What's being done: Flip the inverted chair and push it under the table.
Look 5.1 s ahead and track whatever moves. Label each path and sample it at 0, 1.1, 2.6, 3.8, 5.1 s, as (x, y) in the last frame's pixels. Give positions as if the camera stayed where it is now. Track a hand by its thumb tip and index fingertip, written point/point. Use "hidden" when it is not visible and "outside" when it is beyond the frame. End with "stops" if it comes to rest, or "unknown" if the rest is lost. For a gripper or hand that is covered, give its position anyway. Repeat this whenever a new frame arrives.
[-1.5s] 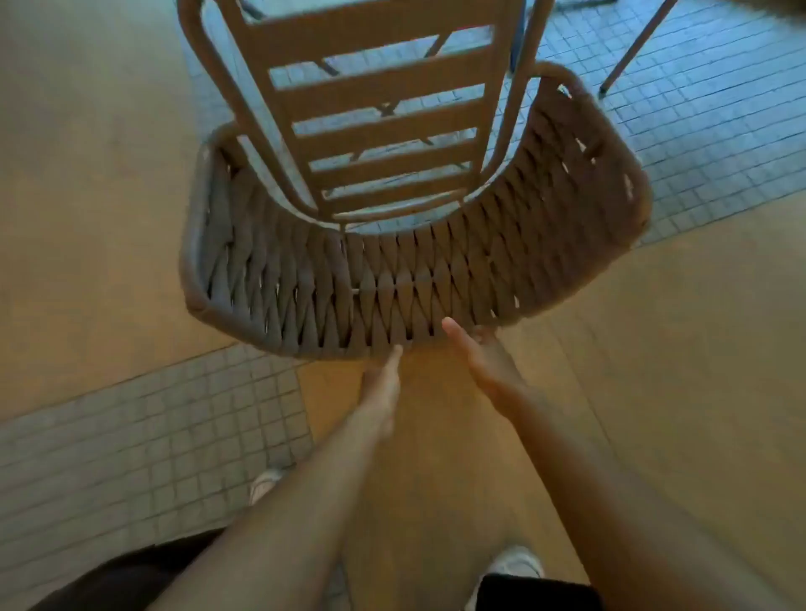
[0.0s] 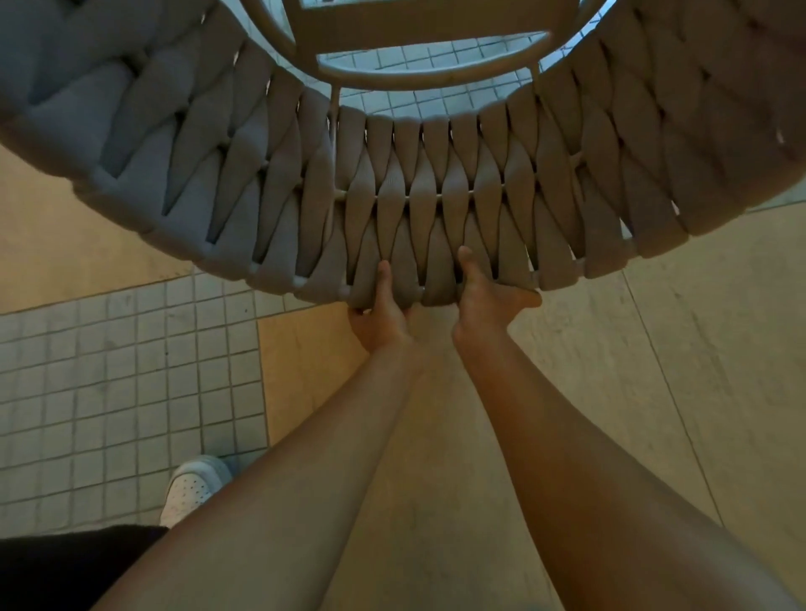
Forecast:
woven chair with bare slatted seat: (435, 63) hidden hidden hidden outside

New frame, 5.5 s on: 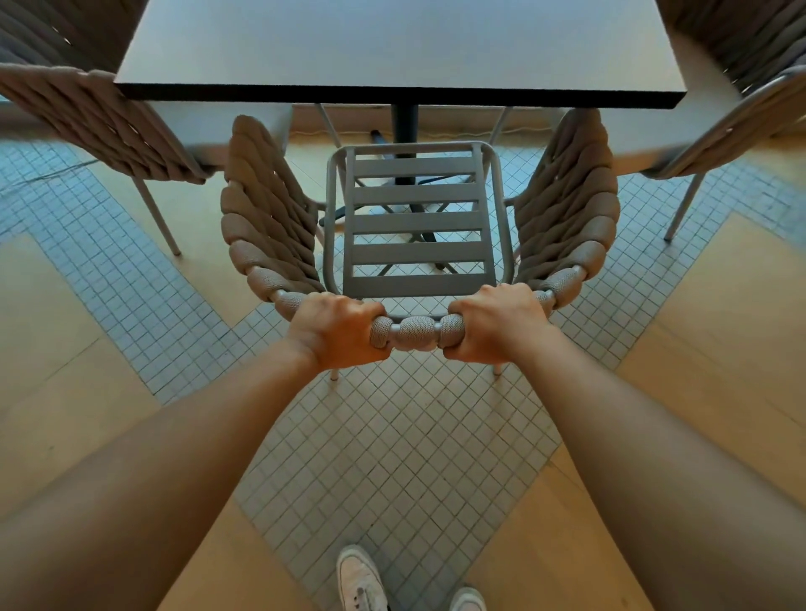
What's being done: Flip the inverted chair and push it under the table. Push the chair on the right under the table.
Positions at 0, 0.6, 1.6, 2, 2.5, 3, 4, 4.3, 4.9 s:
left hand: (392, 333)/(377, 315) (383, 345)/(372, 314) (425, 346)/(392, 319) (427, 350)/(394, 319) (431, 379)/(430, 311) (618, 402)/(610, 312) outside outside outside
right hand: (439, 347)/(462, 325) (421, 348)/(446, 331) (422, 343)/(443, 319) (426, 345)/(447, 312) (467, 410)/(519, 330) (674, 435)/(719, 336) outside outside outside

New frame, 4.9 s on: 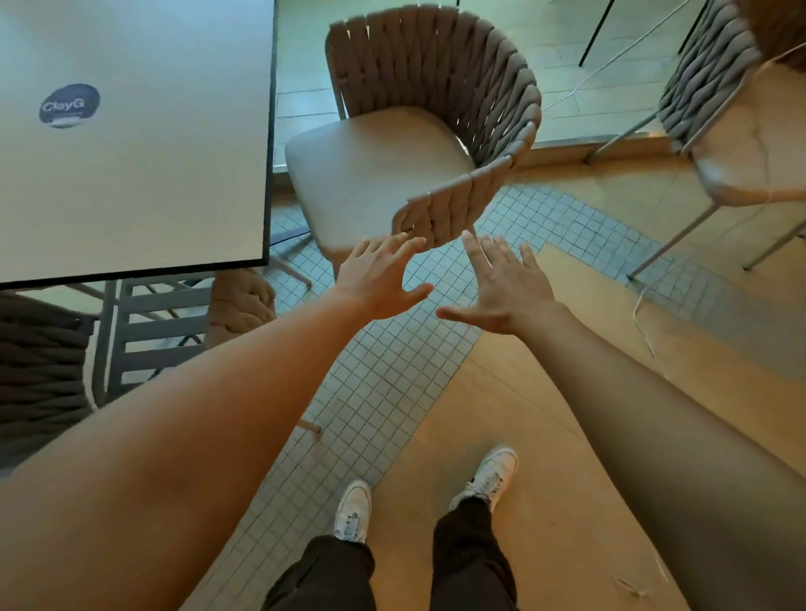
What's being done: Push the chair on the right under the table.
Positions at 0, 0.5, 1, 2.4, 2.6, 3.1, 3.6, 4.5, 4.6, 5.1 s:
woven chair with seat cushion: (409, 151) (409, 151) (409, 151) (421, 139) (421, 139) (403, 148) (391, 154) (383, 151) stops
left hand: (431, 284)/(421, 237) (492, 228)/(469, 188) (505, 165)/(483, 135) (537, 137)/(515, 139) (529, 144)/(517, 144) (505, 172)/(496, 168) (493, 183)/(477, 178) (493, 136)/(477, 144) (486, 135)/(471, 141) (489, 142)/(474, 147)
right hand: (435, 306)/(469, 227) (506, 243)/(516, 165) (514, 181)/(507, 109) (535, 119)/(509, 127) (528, 118)/(514, 127) (507, 147)/(499, 152) (510, 142)/(482, 154) (493, 125)/(476, 130) (486, 123)/(470, 128) (490, 132)/(478, 131)

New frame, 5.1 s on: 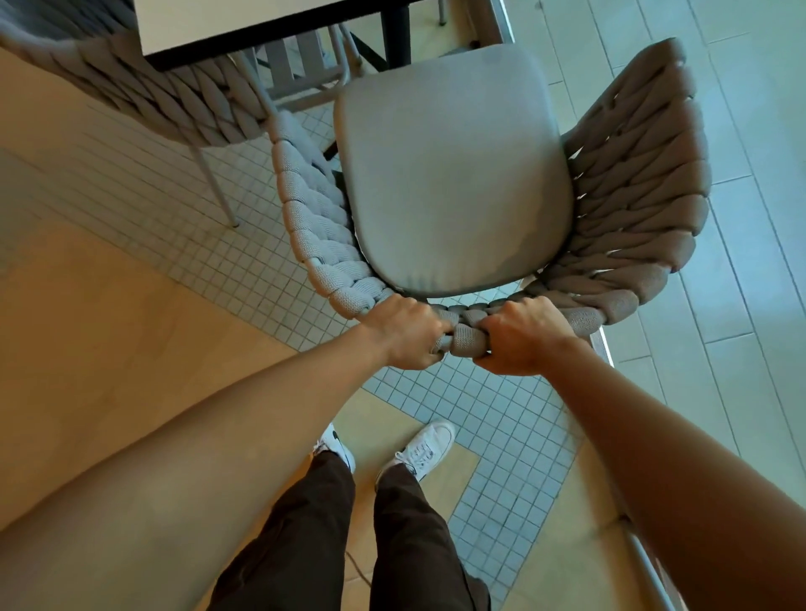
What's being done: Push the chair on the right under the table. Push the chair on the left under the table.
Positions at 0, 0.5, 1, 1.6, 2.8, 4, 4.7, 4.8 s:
woven chair with seat cushion: (479, 202) (467, 180) (470, 176) (463, 184) (453, 189) (292, 188) stops
left hand: (443, 346)/(442, 325) (450, 322)/(437, 297) (437, 326)/(416, 292) (433, 330)/(436, 288) (372, 327)/(377, 288) outside outside outside
right hand: (470, 348)/(486, 332) (466, 313)/(476, 299) (498, 311)/(521, 292) (466, 294)/(489, 295) (416, 307)/(452, 318) outside outside outside

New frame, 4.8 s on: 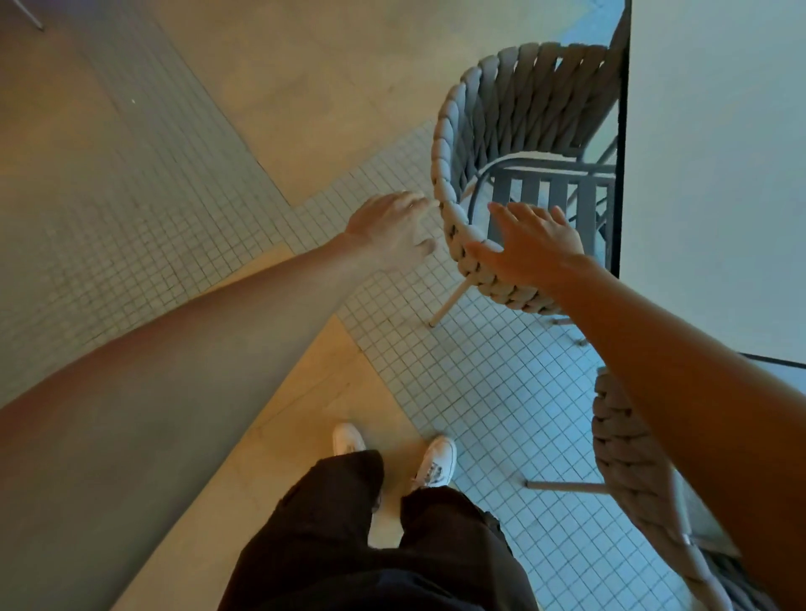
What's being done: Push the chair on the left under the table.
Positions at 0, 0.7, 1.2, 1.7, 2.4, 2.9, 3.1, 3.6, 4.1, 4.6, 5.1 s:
left hand: (439, 240)/(432, 195) (351, 90)/(359, 54) (389, 9)/outside outside outside outside outside outside outside outside outside
right hand: (467, 242)/(493, 203) (378, 100)/(422, 73) (409, 19)/(448, 7) outside outside outside outside outside outside outside outside

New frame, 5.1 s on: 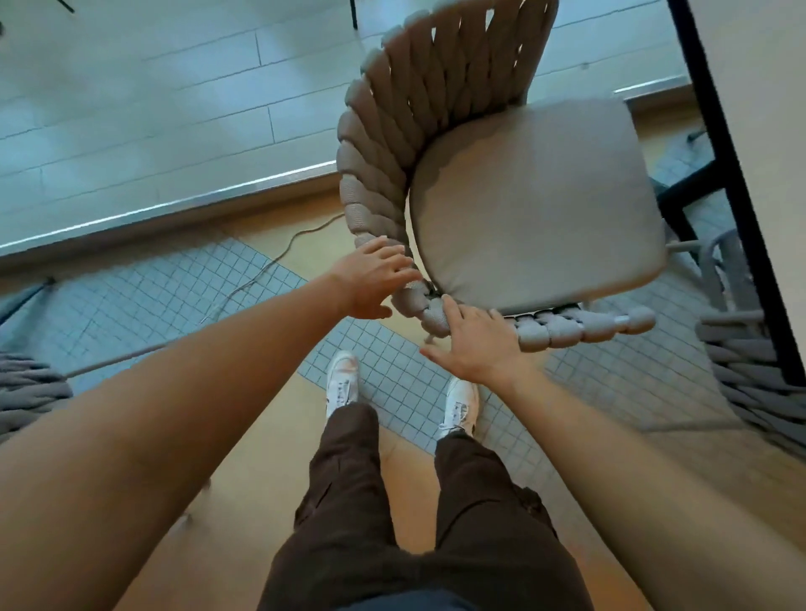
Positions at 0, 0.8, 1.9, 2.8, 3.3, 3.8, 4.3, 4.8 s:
woven chair with seat cushion: (497, 195) (496, 195) (552, 194) (555, 190) (559, 189) (572, 195) (573, 211) (582, 266)
left hand: (392, 315)/(422, 272) (398, 279)/(396, 271) (438, 270)/(454, 257) (454, 217)/(410, 186) (448, 220)/(405, 185) (467, 241)/(465, 227) (502, 289)/(490, 281) (549, 332)/(537, 277)
right hand: (421, 342)/(448, 292) (400, 299)/(434, 299) (466, 305)/(501, 314) (535, 305)/(598, 342) (529, 307)/(596, 343) (516, 294)/(564, 292) (518, 345)/(547, 319) (555, 396)/(587, 369)

